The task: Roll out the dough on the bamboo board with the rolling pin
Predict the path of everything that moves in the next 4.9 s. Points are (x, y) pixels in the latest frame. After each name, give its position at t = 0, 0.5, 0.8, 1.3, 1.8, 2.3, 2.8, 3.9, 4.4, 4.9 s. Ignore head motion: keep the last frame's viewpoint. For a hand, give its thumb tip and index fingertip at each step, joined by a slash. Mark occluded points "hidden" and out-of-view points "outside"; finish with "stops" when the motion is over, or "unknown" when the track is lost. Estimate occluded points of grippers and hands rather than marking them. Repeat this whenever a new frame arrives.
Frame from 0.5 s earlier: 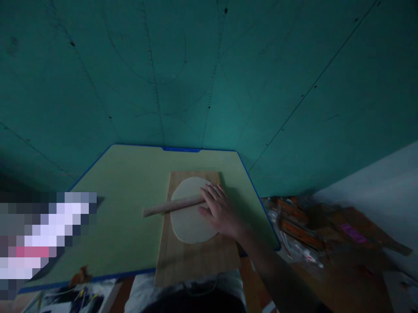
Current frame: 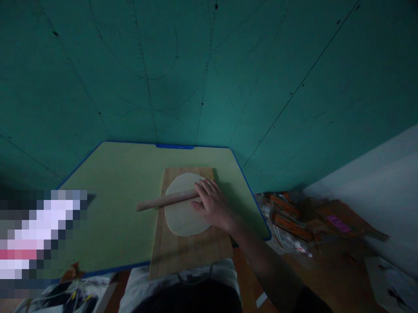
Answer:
wooden rolling pin: (172, 199) (176, 199) (184, 210) (180, 203) (181, 190) (184, 209) (184, 227) (187, 188) (191, 200) (157, 194)
right hand: (190, 203)/(193, 185) (192, 198)/(191, 186) (202, 200)/(197, 200) (188, 195)/(191, 180) (189, 164)/(190, 163) (196, 199)/(196, 186) (201, 247)/(203, 211) (199, 170)/(198, 165) (209, 228)/(207, 200) (184, 248)/(184, 215)

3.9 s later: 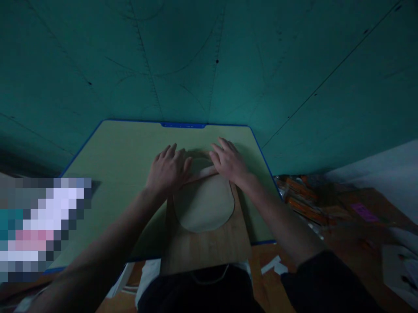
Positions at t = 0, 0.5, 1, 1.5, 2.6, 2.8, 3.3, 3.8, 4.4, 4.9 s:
wooden rolling pin: (197, 176) (202, 193) (164, 183) (163, 184) (164, 185) (163, 185) (163, 186) (182, 186) (192, 189) (195, 175)
flat round sheet of dough: (204, 197) (204, 197) (204, 197) (204, 197) (199, 189) (198, 190) (204, 196) stops
left hand: (193, 164)/(187, 156) (195, 201)/(195, 187) (148, 196)/(151, 192) (149, 199)/(148, 193) (150, 198)/(151, 195) (151, 198)/(152, 195) (150, 198)/(152, 195) (174, 193)/(173, 189) (194, 199)/(184, 177) (194, 167)/(185, 154)
right hand: (211, 156)/(210, 149) (223, 225)/(222, 195) (195, 244)/(195, 207) (181, 229)/(182, 194) (190, 221)/(182, 218) (192, 216)/(181, 214) (186, 236)/(184, 209) (205, 202)/(196, 183) (202, 198)/(206, 175) (204, 160)/(208, 150)

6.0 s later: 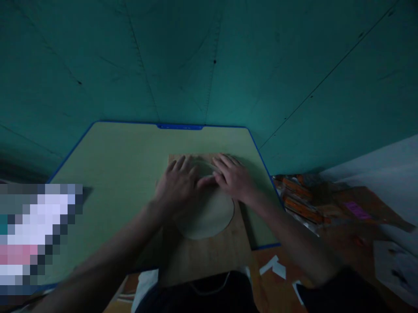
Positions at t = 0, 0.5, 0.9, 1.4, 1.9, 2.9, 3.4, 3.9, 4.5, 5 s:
wooden rolling pin: (199, 182) (198, 186) (204, 159) (197, 178) (193, 172) (208, 182) (199, 198) (211, 190) (203, 191) (159, 191)
left hand: (206, 179)/(197, 168) (202, 190)/(198, 177) unknown
right hand: (214, 172)/(213, 160) (215, 186)/(215, 170) (215, 141)/(213, 143) (215, 186)/(214, 164) (209, 164)/(209, 154) (214, 167)/(207, 156) (170, 177)/(165, 165) (201, 181)/(198, 165) (207, 177)/(207, 164) (189, 245)/(182, 212)

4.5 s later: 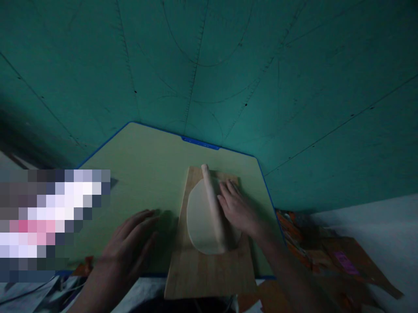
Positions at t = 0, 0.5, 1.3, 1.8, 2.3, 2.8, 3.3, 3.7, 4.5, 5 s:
wooden rolling pin: (214, 206) (178, 197) (165, 197) (199, 186) (210, 205) (208, 215) (209, 199) (207, 189) (209, 196) (209, 196)
left hand: (151, 237)/(159, 220) (183, 214)/(184, 199) (157, 210)/(155, 213) (200, 181)/(199, 178) (204, 220)/(203, 193) (201, 237)/(206, 209) (212, 201)/(205, 192) (210, 181)/(205, 171) (212, 190)/(202, 172) (208, 190)/(199, 179)
right hand: (220, 194)/(221, 181) (195, 257)/(193, 223) (231, 224)/(231, 200) (215, 167)/(214, 164) (218, 218)/(218, 195) (222, 232)/(216, 209) (217, 203)/(215, 189) (215, 180)/(217, 172) (217, 193)/(219, 178) (221, 190)/(223, 179)

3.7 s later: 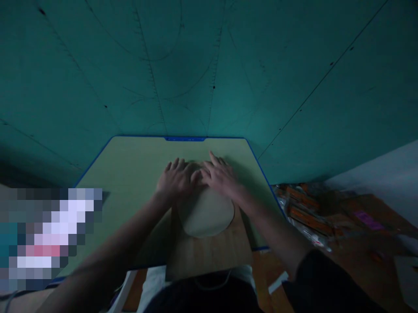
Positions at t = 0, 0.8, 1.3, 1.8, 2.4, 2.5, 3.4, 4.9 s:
wooden rolling pin: (197, 181) (199, 187) (199, 187) (198, 200) (202, 214) (194, 207) (191, 202) (206, 208)
left hand: (197, 173)/(192, 165) (199, 180)/(188, 167) (195, 182)/(188, 174) (186, 222)/(190, 196) (218, 270)/(239, 240) (205, 267)/(234, 244) (194, 231)/(202, 199) (194, 254)/(213, 227)
right hand: (202, 171)/(204, 163) (205, 182)/(206, 169) (208, 179)/(210, 168) (212, 187)/(209, 178) (223, 191)/(221, 178) (210, 178)/(209, 169) (181, 175)/(182, 165) (189, 174)/(190, 169)

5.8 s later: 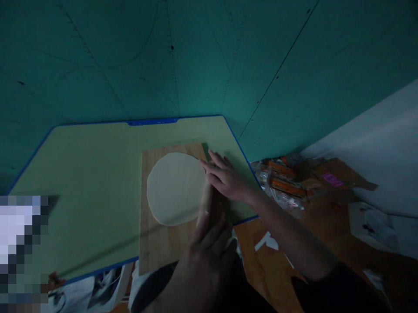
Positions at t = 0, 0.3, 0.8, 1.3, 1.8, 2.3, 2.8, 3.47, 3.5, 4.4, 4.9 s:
wooden rolling pin: (206, 201) (193, 198) (193, 194) (199, 208) (195, 211) (198, 200) (199, 197) (197, 213) (196, 216) (162, 229) (163, 237)
left hand: (229, 256)/(241, 240) (179, 243)/(205, 215) (189, 203)/(187, 180) (197, 233)/(190, 195) (191, 226)/(185, 189) (195, 193)/(188, 169) (197, 174)/(194, 164) (189, 178)/(189, 164) (187, 178)/(188, 163) (174, 198)/(180, 181) (165, 196)/(171, 176)
right hand: (208, 175)/(198, 162) (187, 172)/(181, 162) (212, 187)/(207, 171) (227, 220)/(223, 196) (223, 229)/(221, 202) (212, 220)/(216, 188) (210, 214)/(213, 183) (211, 242)/(205, 207) (210, 246)/(203, 210) outside/(124, 287) (167, 312)/(151, 282)

